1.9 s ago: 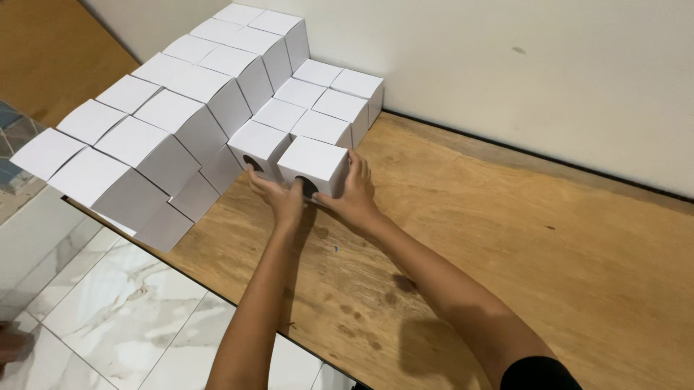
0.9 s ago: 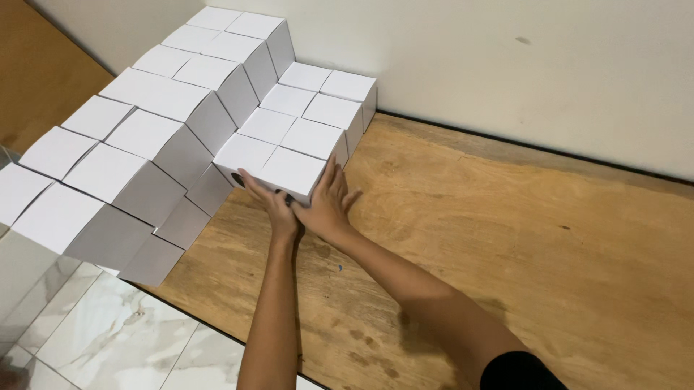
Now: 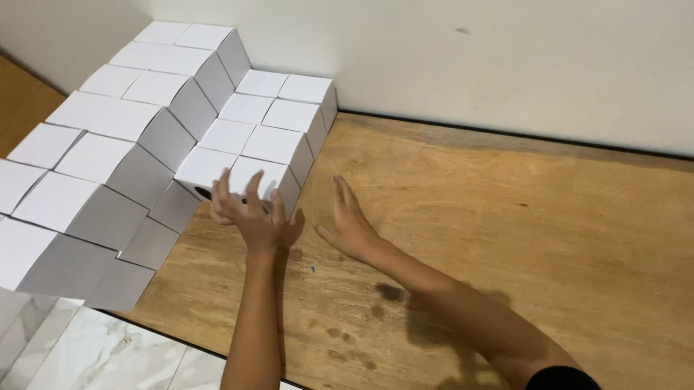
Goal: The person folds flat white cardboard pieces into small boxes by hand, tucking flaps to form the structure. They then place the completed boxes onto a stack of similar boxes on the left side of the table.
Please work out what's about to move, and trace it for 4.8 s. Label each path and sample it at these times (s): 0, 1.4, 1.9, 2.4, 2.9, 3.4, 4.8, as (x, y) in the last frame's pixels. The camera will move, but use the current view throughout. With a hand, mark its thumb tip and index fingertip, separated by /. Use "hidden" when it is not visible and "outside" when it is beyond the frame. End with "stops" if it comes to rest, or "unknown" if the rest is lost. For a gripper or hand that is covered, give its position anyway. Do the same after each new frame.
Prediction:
left hand: (273, 189)/(261, 172) (632, 262)/(606, 240) outside outside outside outside (666, 303)/outside
right hand: (315, 230)/(332, 177) (606, 278)/(619, 238) outside outside outside outside outside

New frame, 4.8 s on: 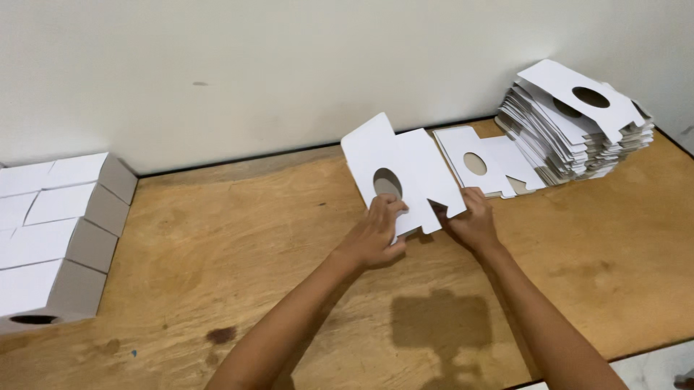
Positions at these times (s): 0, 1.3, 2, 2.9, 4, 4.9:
white cardboard box blank with oval window: (403, 181) (320, 237) (320, 237) (315, 231) (326, 244) (326, 245)
left hand: (402, 243)/(405, 213) (305, 270)/(294, 238) (306, 270)/(293, 239) (300, 263)/(303, 244) (302, 266)/(294, 240) (304, 266)/(295, 242)
right hand: (442, 207)/(448, 204) (347, 270)/(344, 237) (350, 266)/(346, 236) (344, 293)/(340, 256) (375, 253)/(350, 250) (364, 249)/(354, 244)

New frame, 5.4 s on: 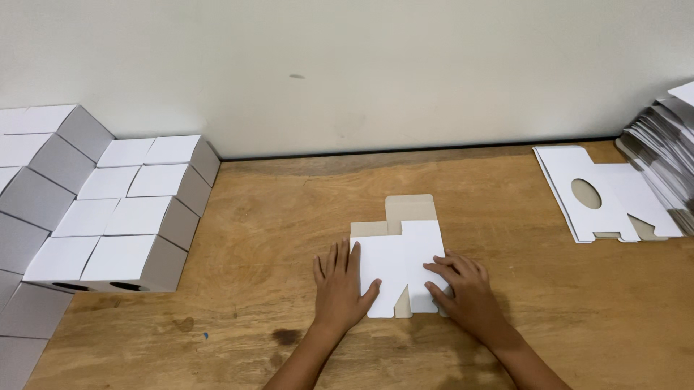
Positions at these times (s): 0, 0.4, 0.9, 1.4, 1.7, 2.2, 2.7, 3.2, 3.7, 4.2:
white cardboard box blank with oval window: (401, 260) (402, 260) (401, 260) (414, 261) (415, 256) (423, 259) (428, 254) (413, 250) (426, 250) (411, 250)
left hand: (378, 279)/(356, 243) (377, 280)/(361, 249) (345, 274)/(350, 245) (402, 314)/(391, 251) (419, 312)/(402, 258) (438, 333)/(423, 284) (405, 301)/(406, 293) (381, 289)/(380, 283) (406, 305)/(393, 263) (406, 303)/(398, 277)
right hand: (428, 287)/(426, 269) (426, 288)/(425, 268) (441, 275)/(450, 248) (423, 305)/(435, 251) (425, 301)/(421, 274) (447, 296)/(453, 287) (451, 296)/(468, 293) (454, 289)/(455, 279) (447, 295)/(474, 275) (433, 296)/(451, 277)

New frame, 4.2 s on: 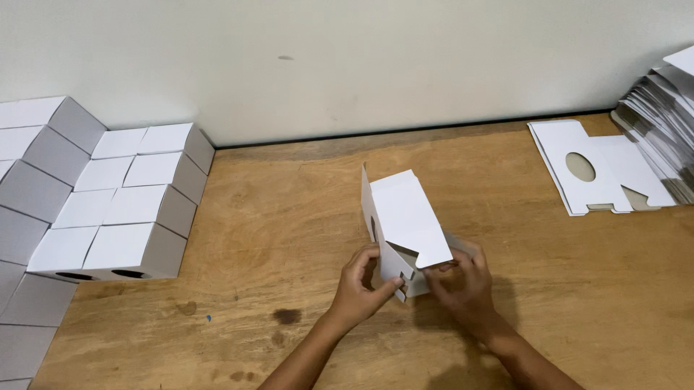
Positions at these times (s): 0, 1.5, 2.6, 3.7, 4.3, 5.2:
white cardboard box blank with oval window: (404, 227) (390, 235) (394, 237) (390, 232) (390, 234) (396, 232)
left hand: (400, 278)/(392, 254) (393, 269)/(377, 251) (396, 271)/(378, 269) (397, 272)/(378, 269) (397, 276)/(380, 258) (400, 274)/(387, 256)
right hand: (427, 272)/(444, 252) (424, 293)/(415, 275) (425, 281)/(427, 267) (414, 276)/(424, 269) (412, 278)/(422, 272) (414, 276)/(424, 266)

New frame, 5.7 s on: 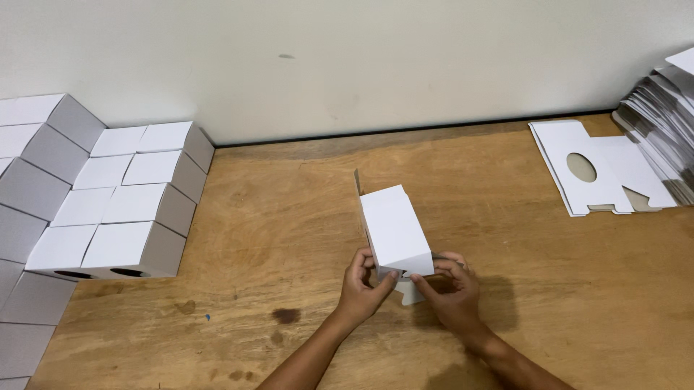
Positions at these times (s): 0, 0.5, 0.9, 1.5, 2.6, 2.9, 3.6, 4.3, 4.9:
white cardboard box blank with oval window: (396, 232) (396, 232) (395, 232) (397, 233) (395, 233) (394, 234) (395, 234) (381, 232) (390, 235)
left hand: (397, 272)/(385, 255) (396, 272)/(385, 255) (396, 271)/(386, 255) (398, 273)/(387, 256) (398, 277)/(383, 260) (398, 276)/(384, 260) (395, 274)/(382, 257) (382, 264)/(369, 249) (381, 261)/(374, 256)
right hand: (414, 276)/(425, 269) (414, 277)/(424, 268) (415, 277)/(425, 268) (414, 275)/(423, 270) (414, 277)/(423, 268) (413, 276)/(423, 268) (415, 276)/(421, 278) (403, 307)/(396, 286) (403, 300)/(404, 298)

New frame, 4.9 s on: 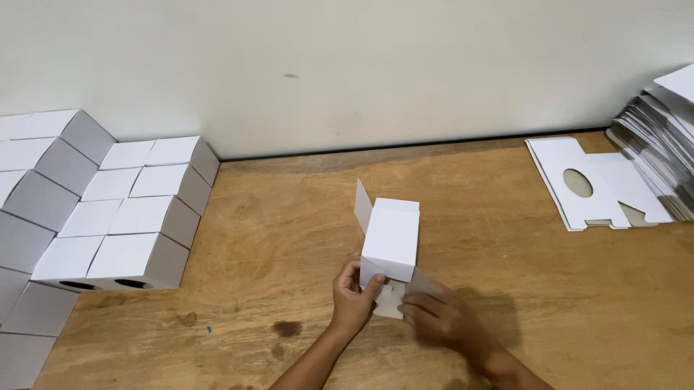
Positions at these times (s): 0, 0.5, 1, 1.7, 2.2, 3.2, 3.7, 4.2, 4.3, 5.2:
left hand: (382, 273)/(375, 268) (391, 281)/(382, 261) (396, 288)/(388, 273) (402, 293)/(391, 284) (402, 295)/(393, 286) (400, 293)/(391, 286) (398, 291)/(390, 285) (397, 289)/(389, 278) (398, 290)/(390, 278) (396, 289)/(388, 284)
right hand: (403, 311)/(405, 310) (418, 290)/(414, 288) (411, 300)/(417, 293) (409, 296)/(417, 287) (412, 294)/(416, 289) (413, 295)/(417, 288) (412, 296)/(417, 286) (412, 302)/(405, 298) (408, 298)/(409, 293) (411, 292)/(417, 291)

